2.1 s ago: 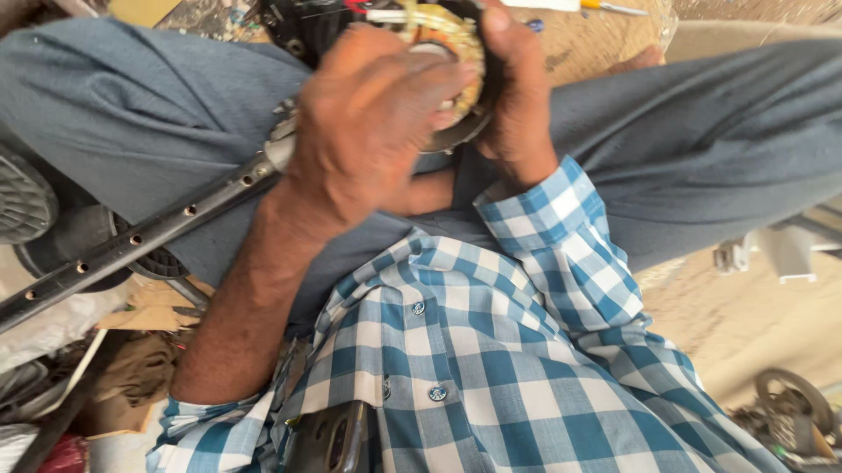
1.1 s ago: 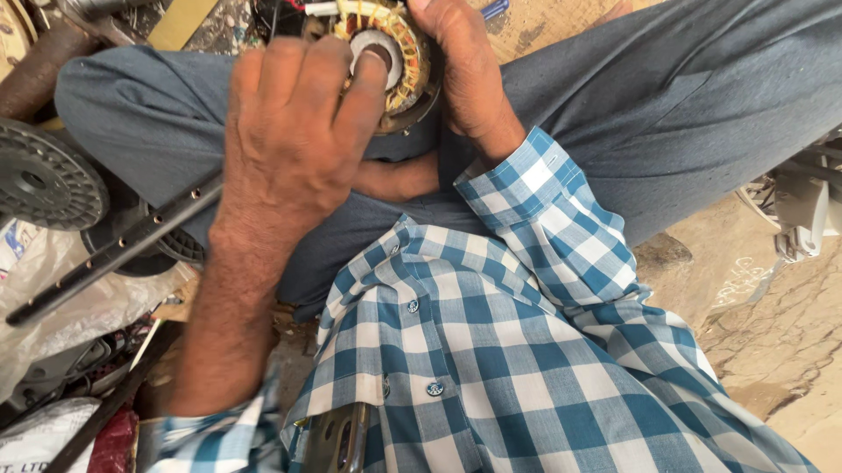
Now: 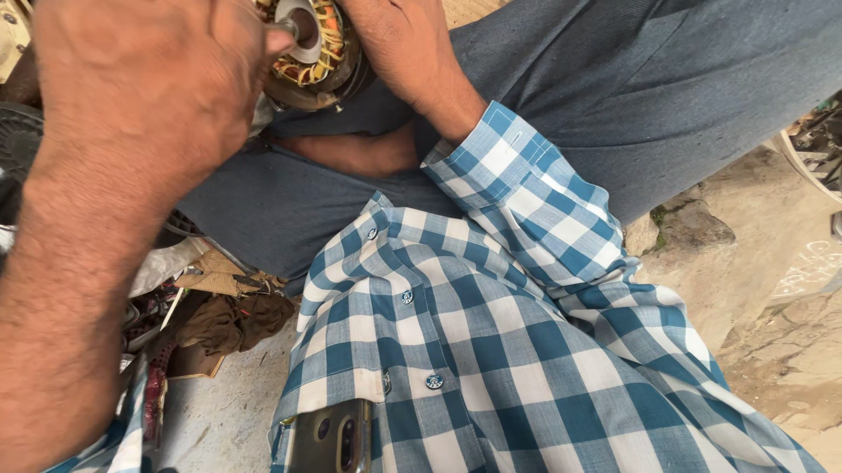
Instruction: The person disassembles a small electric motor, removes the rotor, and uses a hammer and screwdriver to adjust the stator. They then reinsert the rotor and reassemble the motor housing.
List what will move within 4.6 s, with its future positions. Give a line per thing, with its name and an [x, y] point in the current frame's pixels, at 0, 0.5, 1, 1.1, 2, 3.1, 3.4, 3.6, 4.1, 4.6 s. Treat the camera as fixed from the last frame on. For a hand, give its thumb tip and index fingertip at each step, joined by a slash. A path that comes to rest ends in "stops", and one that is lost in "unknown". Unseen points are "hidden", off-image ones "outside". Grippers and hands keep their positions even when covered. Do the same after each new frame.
open fan motor with copper windings and attached pole: [298, 42] [302, 40] [308, 33] [309, 32] [340, 16] [394, 4] [382, 7] [380, 8] [359, 25] [367, 18]
left hand: [242, 59]/[201, 22] [262, 67]/[204, 31] [272, 63]/[214, 34] [285, 56]/[212, 29] [326, 78]/outside [378, 44]/[347, 14] [375, 41]/[345, 11] [365, 43]/[342, 24] [295, 65]/[260, 1] [373, 72]/[346, 26]

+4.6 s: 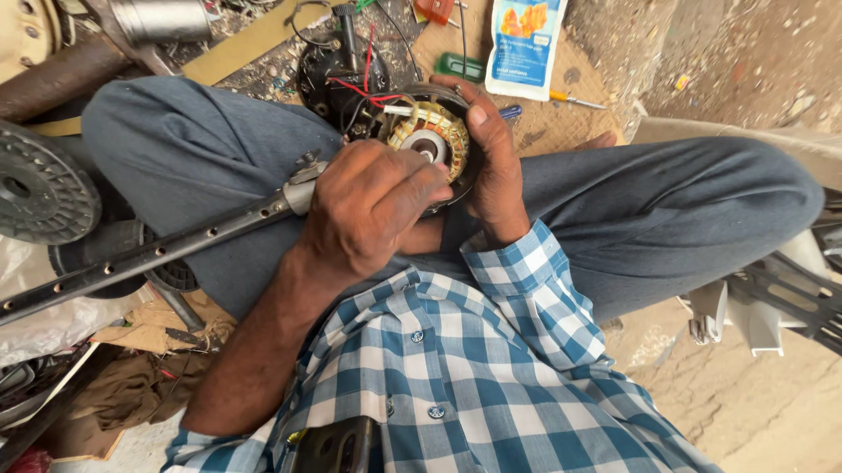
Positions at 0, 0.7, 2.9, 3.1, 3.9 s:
open fan motor with copper windings and attached pole: [426, 147] [491, 146] [445, 175] [446, 171] [441, 158]
left hand: [445, 201]/[440, 169] [396, 131]/[386, 101] unknown
right hand: [480, 110]/[440, 78] [557, 118]/[520, 95] [504, 149]/[471, 126] [506, 137]/[463, 121] [502, 134]/[467, 120]

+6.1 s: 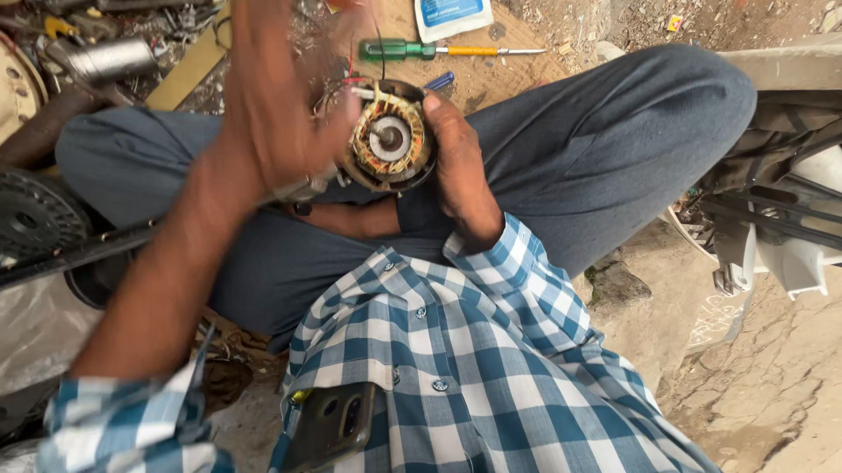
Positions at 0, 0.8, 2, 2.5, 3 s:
open fan motor with copper windings and attached pole: [388, 137] [402, 117] [438, 87] [420, 116] [452, 168]
black motor end cover with silver interior: [270, 86] [270, 86] [307, 54] [225, 72] [218, 211]
right hand: [434, 103]/[401, 96] [449, 78]/[410, 75] [490, 42]/[447, 30] [469, 75]/[431, 58] [503, 145]/[473, 109]

